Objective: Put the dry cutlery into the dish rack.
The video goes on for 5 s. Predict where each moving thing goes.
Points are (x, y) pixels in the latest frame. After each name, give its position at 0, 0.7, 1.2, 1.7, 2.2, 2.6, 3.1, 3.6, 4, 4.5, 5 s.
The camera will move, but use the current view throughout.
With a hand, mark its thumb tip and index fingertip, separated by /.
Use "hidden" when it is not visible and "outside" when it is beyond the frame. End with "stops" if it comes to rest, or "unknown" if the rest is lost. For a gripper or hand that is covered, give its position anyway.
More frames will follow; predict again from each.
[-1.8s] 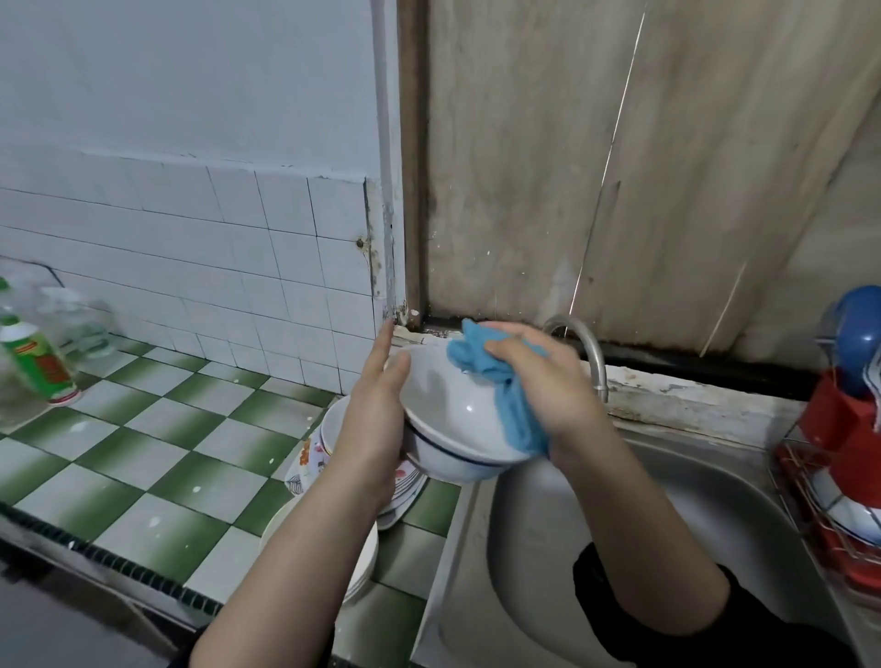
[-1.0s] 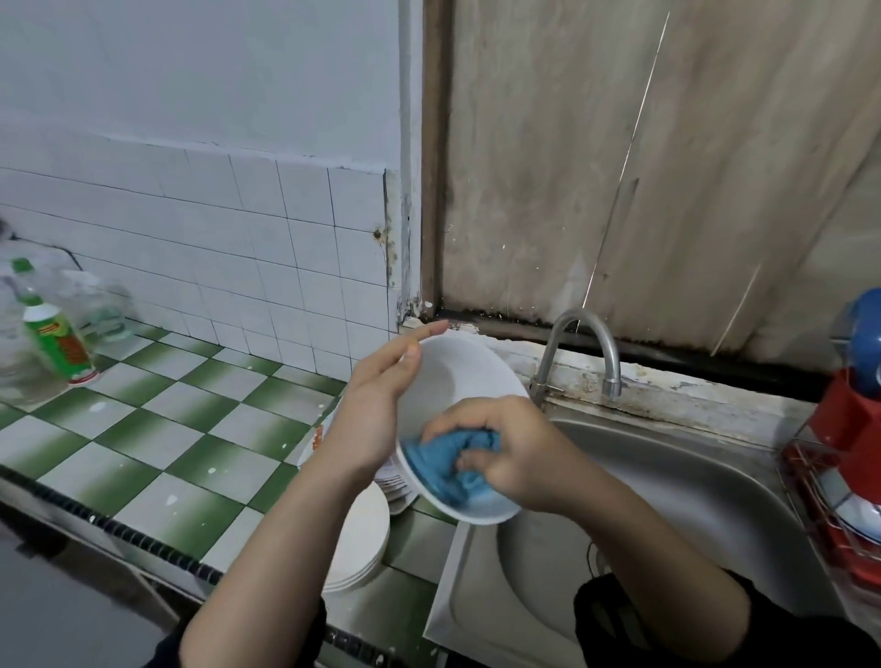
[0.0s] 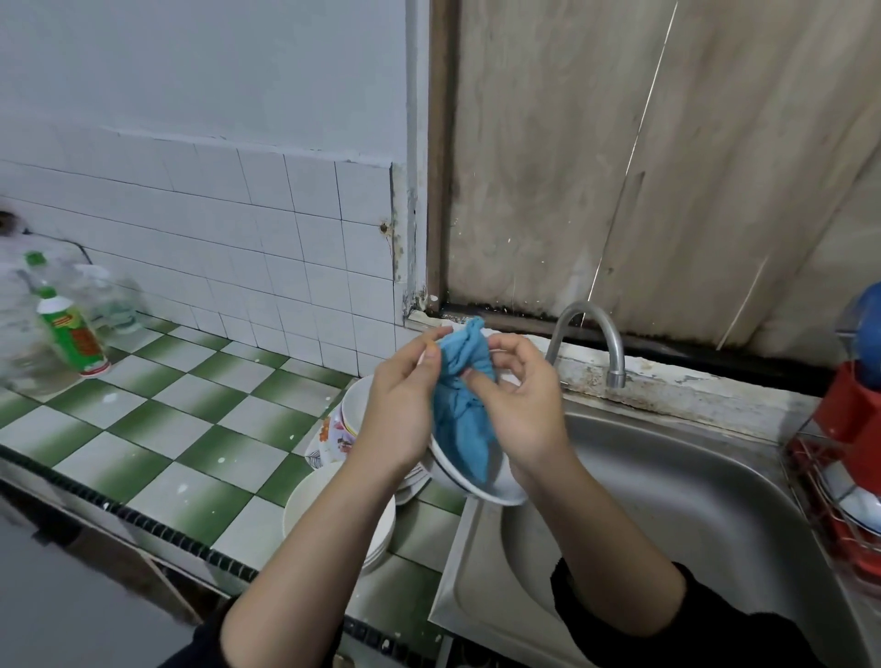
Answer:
white bowl with blue stripes: (475, 430) (453, 436) (451, 433) (443, 428) (449, 418) (417, 392) (442, 374) (623, 408) outside outside outside
blue rag: (464, 399) (456, 449) (437, 470) (422, 442) (427, 418) (511, 387) (527, 424) (714, 505) outside hidden outside
left hand: (434, 346)/(463, 334) (418, 365)/(440, 345) (412, 372)/(432, 348) (401, 358)/(425, 338) (404, 349)/(430, 333) (363, 336)/(386, 319) (400, 345)/(419, 336) (566, 341)/(607, 386) outside outside outside
right hand: (460, 377)/(471, 346) (479, 437)/(441, 415) (436, 447)/(401, 435) (414, 425)/(389, 402) (422, 388)/(402, 366) (514, 366)/(478, 326) (475, 423)/(527, 307) (655, 479)/(730, 377) outside unknown

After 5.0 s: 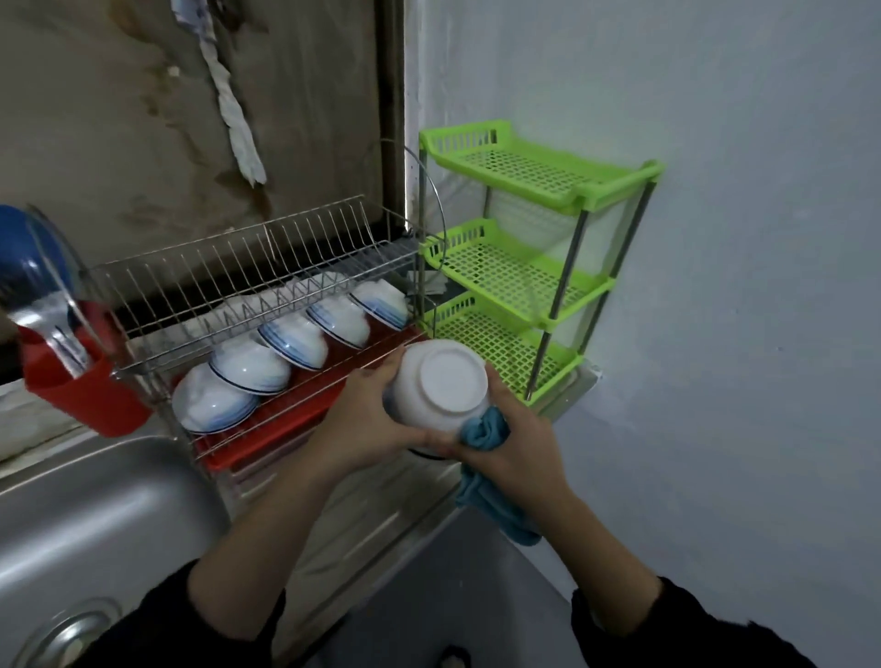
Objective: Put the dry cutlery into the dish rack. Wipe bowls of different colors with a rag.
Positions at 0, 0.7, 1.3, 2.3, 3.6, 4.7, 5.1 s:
white bowl with blue stripes: (439, 393) (482, 335) (488, 330) (508, 346) hidden hidden hidden
blue rag: (486, 466) (486, 397) (489, 382) (482, 404) outside outside outside
left hand: (459, 439)/(426, 345) (483, 353)/(464, 307) (489, 349)/(483, 327) (479, 357)/(465, 329) outside outside outside
right hand: (436, 441)/(483, 355) (478, 366)/(510, 340) (499, 366)/(501, 364) (483, 388)/(510, 337) outside outside outside

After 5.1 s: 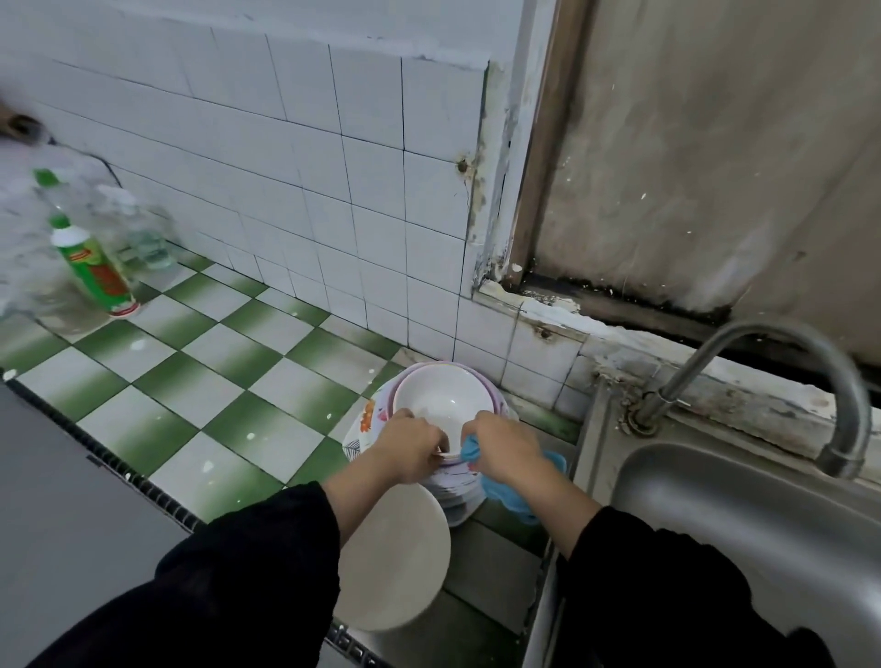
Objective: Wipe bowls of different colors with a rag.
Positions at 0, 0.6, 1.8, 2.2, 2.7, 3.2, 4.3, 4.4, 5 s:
white bowl with blue stripes: (443, 406) (453, 421) (498, 394) (471, 376) (429, 349) (376, 358) (414, 375) (415, 397) (397, 459)
blue rag: (507, 479) (508, 453) (548, 396) (523, 406) (534, 442) (467, 452) (567, 388) (579, 411) (415, 453)
left hand: (436, 450)/(444, 444) (459, 420)/(469, 391) (509, 365)/(520, 313) (468, 350)/(455, 291) (370, 320)/(337, 247) (289, 339)/(273, 279) (303, 384)/(250, 258) (316, 396)/(299, 262) (397, 407)/(393, 339)
right hand: (477, 454)/(461, 437) (497, 411)/(481, 385) (555, 306)/(536, 279) (533, 329)/(499, 278) (532, 355)/(524, 325) (443, 428)/(427, 344) (534, 233)/(504, 192) (537, 238)/(502, 182) (378, 429)/(302, 337)

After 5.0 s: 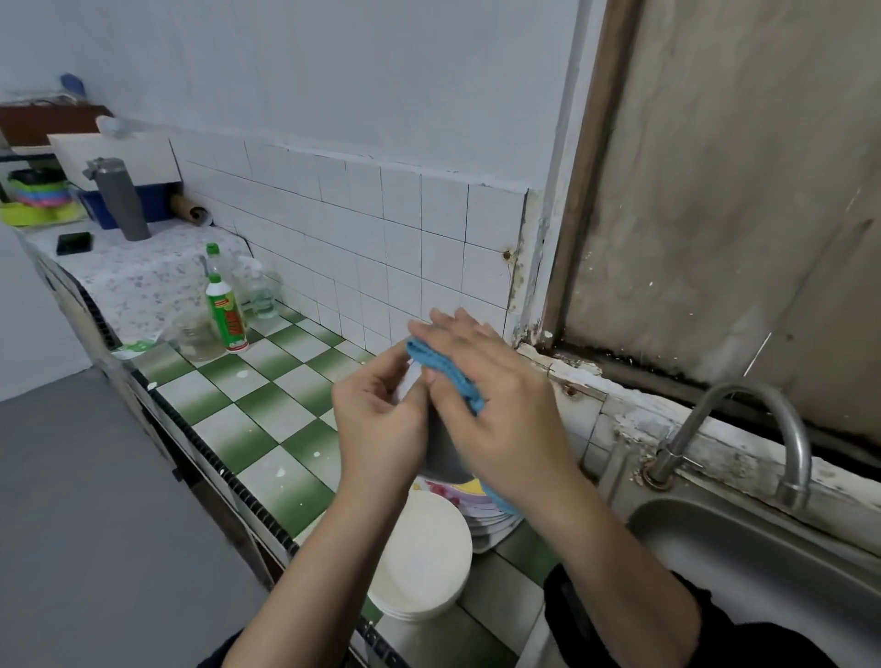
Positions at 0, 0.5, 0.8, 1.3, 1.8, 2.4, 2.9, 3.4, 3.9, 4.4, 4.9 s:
white bowl with blue stripes: (438, 420) (448, 420) (475, 400) (469, 439) (471, 441) (442, 420) (461, 428) (472, 427) (468, 448) (452, 455) (454, 437)
blue rag: (449, 379) (479, 393) (556, 415) (555, 415) (560, 330) (414, 448) (433, 443) (455, 428) (442, 419) (473, 435) (479, 469)
left hand: (442, 370)/(444, 333) (439, 379)/(436, 344) (424, 389)/(427, 346) (376, 360)/(413, 375) (395, 368)/(416, 342) (375, 365)/(390, 334) (394, 366)/(420, 337) (417, 365)/(441, 339) (416, 367)/(446, 345) (399, 361)/(434, 348) (400, 345)/(436, 323)
right hand: (433, 364)/(407, 319) (457, 354)/(433, 314) (546, 339)/(529, 310) (561, 340)/(528, 335) (584, 250)/(571, 242) (423, 462)/(384, 442) (420, 438)/(398, 399) (420, 422)/(418, 383) (439, 394)/(467, 368) (487, 452)/(446, 465) (476, 481)/(439, 455)

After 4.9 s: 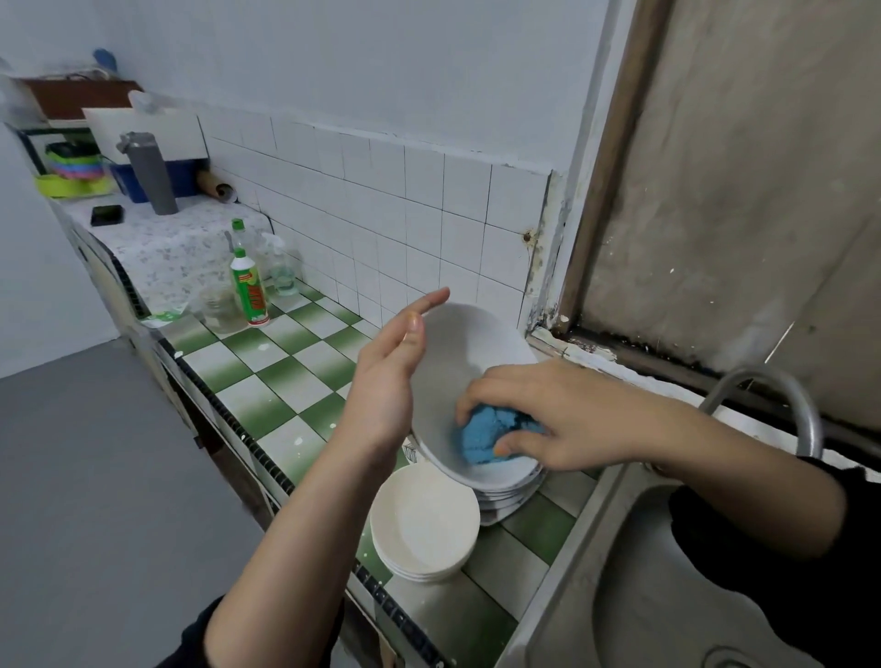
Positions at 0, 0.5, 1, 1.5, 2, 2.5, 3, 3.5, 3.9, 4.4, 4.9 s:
white bowl with blue stripes: (472, 397) (476, 393) (430, 386) (400, 381) (436, 405) (453, 371) (454, 376) (491, 438) (496, 349) (484, 366) (466, 362)
blue rag: (493, 432) (442, 384) (412, 422) (409, 386) (407, 356) (452, 332) (456, 436) (530, 385) (574, 277) (479, 324) (472, 281)
left hand: (424, 307)/(459, 289) (421, 308)/(457, 289) (368, 304)/(403, 280) (341, 295)/(364, 272) (374, 323)/(400, 292) (393, 287)/(415, 262) (400, 297)/(425, 277) (450, 359)/(483, 379) (423, 296)/(442, 285) (420, 257)/(451, 244) (385, 243)/(430, 226)
right hand: (490, 443)/(456, 417) (439, 400)/(419, 362) (400, 445)/(382, 406) (407, 401)/(394, 372) (387, 353)/(419, 327) (470, 348)/(445, 325) (457, 481)/(456, 422) (526, 441)/(507, 369) (532, 274)/(542, 259) (481, 325)/(455, 287) (461, 287)/(452, 258)

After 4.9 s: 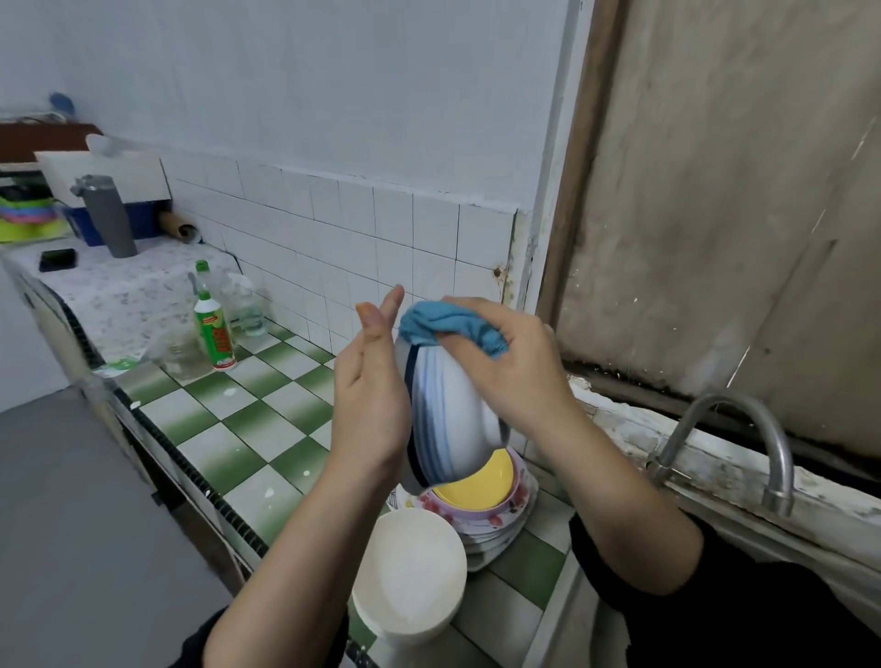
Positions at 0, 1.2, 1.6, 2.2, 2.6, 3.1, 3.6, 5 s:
white bowl with blue stripes: (447, 410) (427, 399) (468, 415) (480, 435) (437, 429) (461, 421) (455, 392) (566, 444)
blue rag: (449, 326) (476, 434) (548, 396) (509, 344) (441, 433) (534, 409) (538, 424) (716, 572)
left hand: (359, 295)/(404, 275) (352, 360)/(358, 336) (382, 337)/(391, 296) (439, 354)/(449, 280) (389, 360)/(402, 326) (392, 367)/(399, 317) (375, 356)/(371, 315) (485, 350)/(501, 311)
right hand: (437, 332)/(427, 304) (467, 465)/(493, 402) (556, 363)/(522, 357) (517, 340)/(488, 356) (427, 448)/(416, 394) (539, 389)/(519, 384) (531, 404)/(532, 379) (629, 595)/(735, 404)

